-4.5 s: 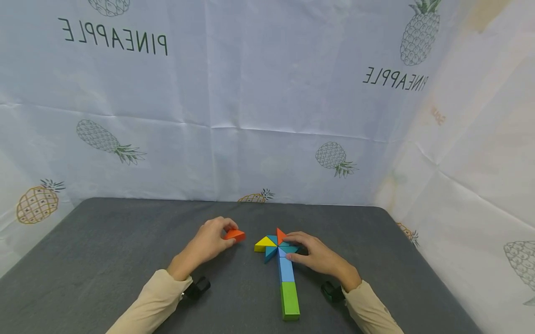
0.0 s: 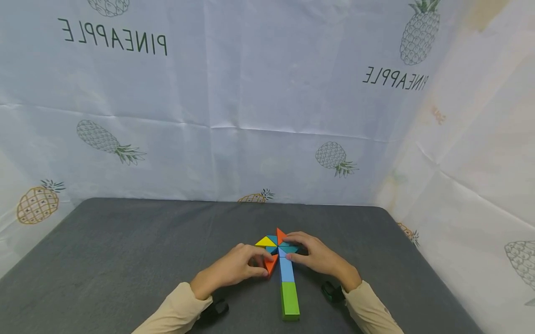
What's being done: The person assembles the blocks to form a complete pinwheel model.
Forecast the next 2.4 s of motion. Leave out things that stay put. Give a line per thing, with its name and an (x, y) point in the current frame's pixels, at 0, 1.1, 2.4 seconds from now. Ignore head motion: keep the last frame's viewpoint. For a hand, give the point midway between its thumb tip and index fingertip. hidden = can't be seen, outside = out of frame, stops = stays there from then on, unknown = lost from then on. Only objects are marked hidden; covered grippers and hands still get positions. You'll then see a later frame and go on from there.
left hand: (272, 272) (270, 264) (271, 260)

